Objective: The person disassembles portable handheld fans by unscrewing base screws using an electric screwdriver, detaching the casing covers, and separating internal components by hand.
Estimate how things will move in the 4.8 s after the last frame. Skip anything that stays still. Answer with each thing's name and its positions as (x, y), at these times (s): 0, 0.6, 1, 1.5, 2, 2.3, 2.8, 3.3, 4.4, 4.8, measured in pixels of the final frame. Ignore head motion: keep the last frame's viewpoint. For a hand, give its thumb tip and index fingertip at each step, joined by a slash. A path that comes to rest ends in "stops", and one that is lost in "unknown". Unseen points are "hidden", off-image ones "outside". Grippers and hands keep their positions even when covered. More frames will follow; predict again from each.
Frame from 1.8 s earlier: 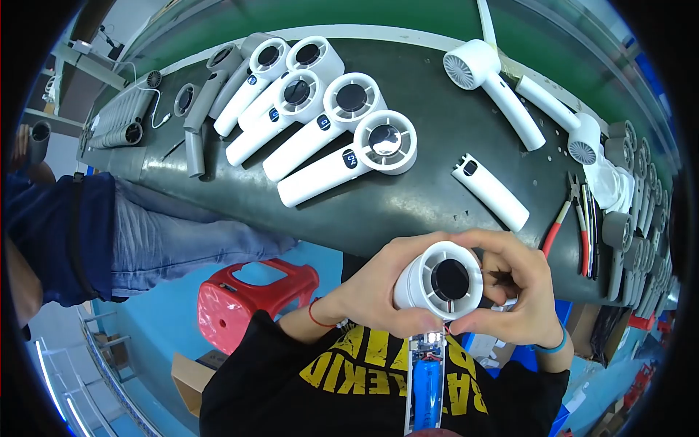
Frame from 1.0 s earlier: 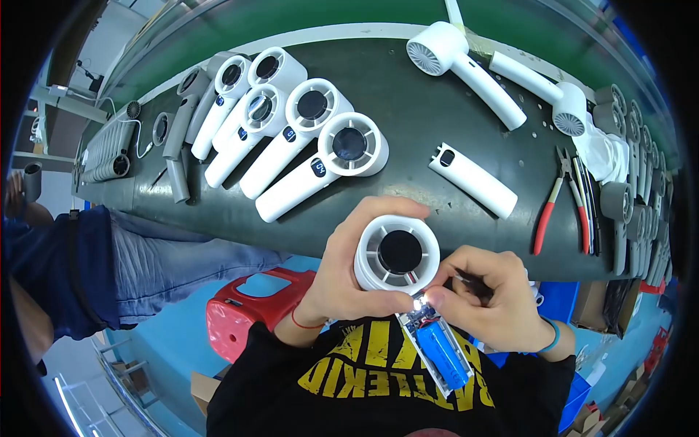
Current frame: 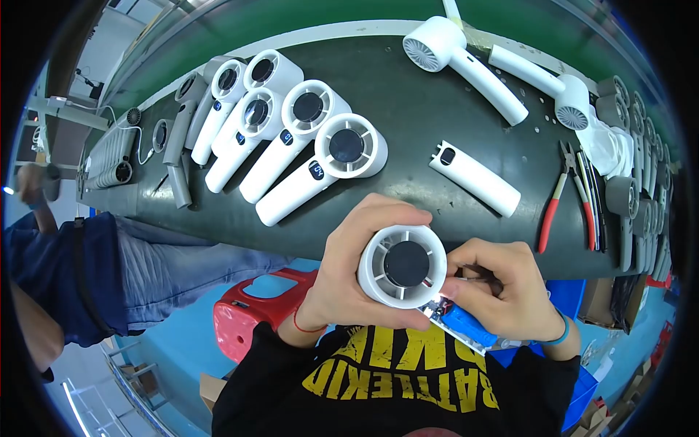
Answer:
white handheld fan with exposed blue battery: (426, 295) (407, 284) (418, 294) (425, 296) (423, 302) (429, 284) (474, 329) hidden hidden (432, 308)
black tweezers: (484, 275) (466, 261) (471, 272) (478, 281) (466, 295) (546, 187) (531, 172) stops
left hand: (425, 335)/(420, 219) (399, 322)/(403, 205) (401, 309)/(403, 207) (420, 323)/(416, 217) (408, 321)/(426, 236) (416, 310)/(420, 227) (486, 339)/(528, 266) (433, 226)/(445, 197) (400, 230)/(408, 194) (431, 349)/(456, 248)
right hand: (442, 291)/(447, 277) (420, 298)/(437, 284) (433, 303)/(448, 290) (437, 308)/(456, 298) (440, 325)/(447, 306) (541, 198)/(537, 170) (495, 334)/(468, 305) unknown

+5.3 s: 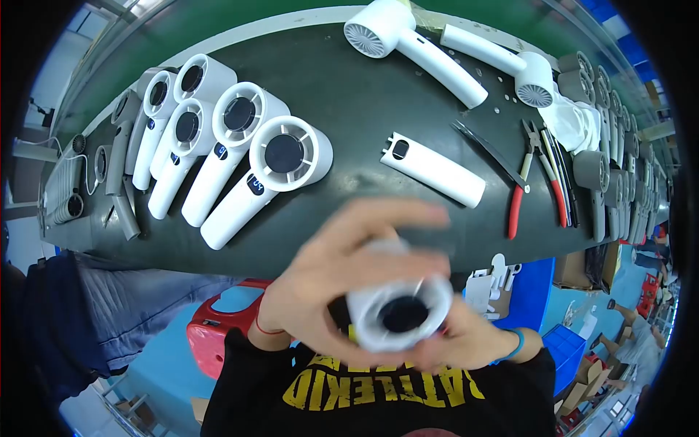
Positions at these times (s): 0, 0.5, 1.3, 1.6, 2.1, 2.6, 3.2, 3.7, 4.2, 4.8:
white handheld fan with exposed blue battery: (402, 315) (615, 388) (407, 327) (379, 327) (381, 334) (379, 335) (368, 348) (353, 353) (359, 358) (353, 351)
white fan handle cover: (434, 169) (434, 169) (434, 169) (434, 169) (434, 169) (434, 169) (434, 169) (420, 197) (428, 203) (442, 142)
left hand: (403, 354)/(431, 262) (379, 267)/(385, 215) (406, 353)/(429, 265) (392, 348)/(400, 270) (397, 356)/(405, 285) (391, 357)/(402, 287) (374, 367)/(381, 292) (340, 363)/(355, 283) (347, 371)/(365, 286) (333, 362)/(348, 278)
right hand: (403, 359)/(387, 330) (572, 359)/(540, 348) (425, 359)/(402, 342) (420, 329)/(416, 279) (419, 341)/(394, 297) (420, 340)/(392, 292) (416, 359)/(374, 285) (472, 193)/(468, 135) (458, 200)/(449, 182) (482, 144)/(474, 128)

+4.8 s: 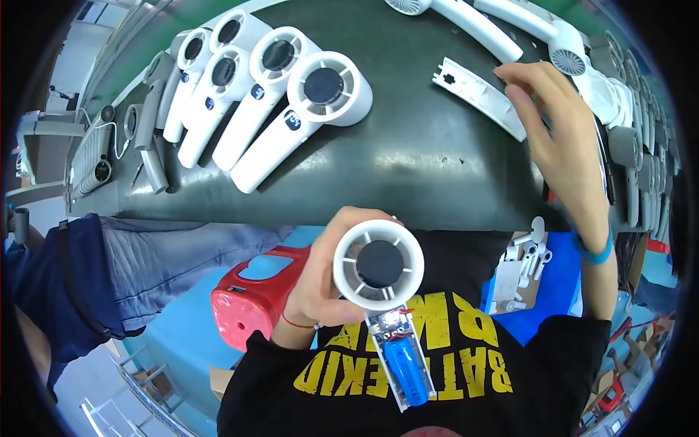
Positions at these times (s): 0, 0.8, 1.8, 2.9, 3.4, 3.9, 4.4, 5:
white handheld fan with exposed blue battery: (386, 304) (338, 326) (334, 351) (349, 246) (377, 208) (315, 202) (326, 213) (328, 210)
left hand: (363, 314)/(385, 223) (311, 328)/(347, 275) (299, 358)/(357, 297) (331, 254)/(329, 167) (379, 222)/(372, 123) (322, 216)/(298, 125) (336, 236)/(327, 138) (334, 233)/(330, 149)
right hand: (521, 91)/(512, 75) (464, 367)/(487, 375) (420, 225)/(421, 218) (458, 246)/(455, 237) (483, 236)/(489, 218) (483, 178)/(476, 165) (509, 141)/(482, 108) unknown

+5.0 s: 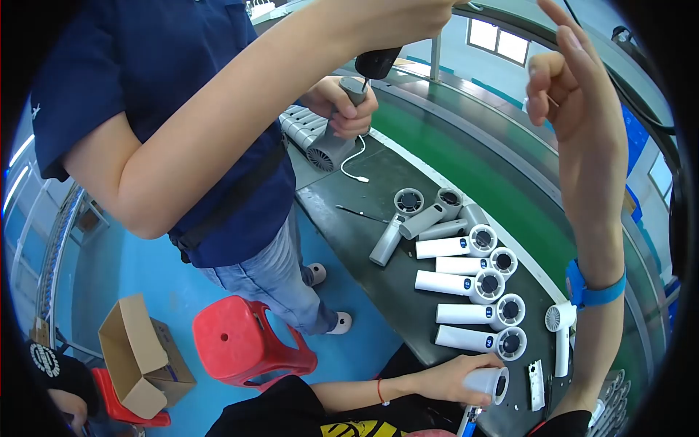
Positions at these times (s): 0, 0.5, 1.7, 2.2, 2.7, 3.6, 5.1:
white handheld fan with exposed blue battery: (484, 391) (482, 390) (486, 393) (485, 396) (485, 397) (479, 398) (543, 329)
gray handheld fan: (335, 129) (335, 129) (335, 129) (335, 129) (335, 129) (335, 129) (348, 118)
black electric screwdriver: (379, 55) (379, 55) (402, 27) (394, 34) (381, 43) (384, 33) (384, 33)
left hand: (485, 401)/(502, 372) (487, 404)/(505, 374) (486, 404)/(506, 377) (484, 405)/(504, 377) (485, 405)/(503, 376) (480, 402)/(501, 353) (364, 133)/(338, 120)
right hand: (569, 49)/(534, 17) outside outside outside outside (578, 188)/(548, 155) (494, 23)/(486, 3)

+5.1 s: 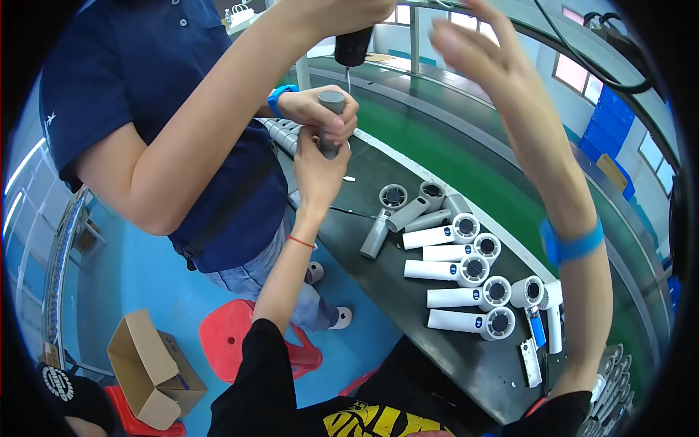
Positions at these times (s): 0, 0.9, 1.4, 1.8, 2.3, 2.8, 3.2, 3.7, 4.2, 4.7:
gray handheld fan: (330, 126) (429, 361) (432, 417) (418, 432) (422, 436) stops
black electric screwdriver: (353, 38) (572, 217) (536, 414) (504, 412) (500, 410) (501, 413) (501, 413) (502, 415) (502, 406) (500, 396)
left hand: (344, 140)/(320, 129) (430, 372)/(435, 354) (430, 430)/(439, 412) outside/(437, 427) outside/(444, 425) (439, 436)/(447, 425) outside/(446, 429) outside/(447, 430) outside/(449, 428) outside/(447, 430)
right hand: (440, 43)/(440, 17) (647, 154)/(608, 133) (574, 426)/(567, 384) (535, 435)/(531, 400) (536, 433)/(541, 430) (535, 434)/(541, 429) outside/(536, 433) (537, 435)/(543, 431) (539, 422)/(544, 421) (530, 420)/(536, 420)

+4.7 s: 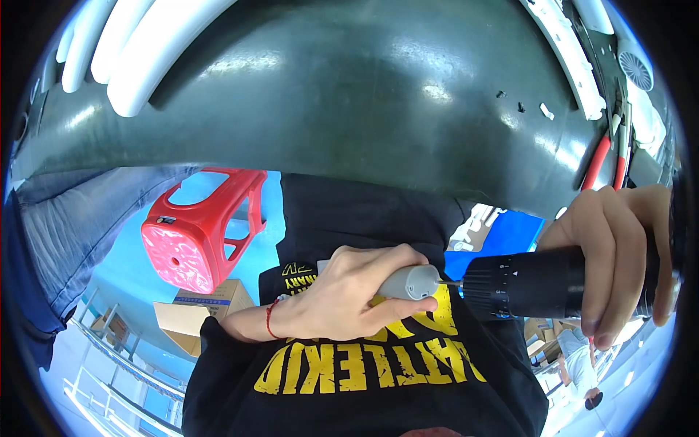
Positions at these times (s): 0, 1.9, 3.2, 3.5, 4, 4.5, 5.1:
gray handheld fan: (400, 282) hidden (390, 286) (387, 280) (390, 286) (391, 286) (190, 143)
black electric screwdriver: (552, 284) (555, 287) (561, 290) (564, 276) (559, 285) (564, 282) (626, 286)

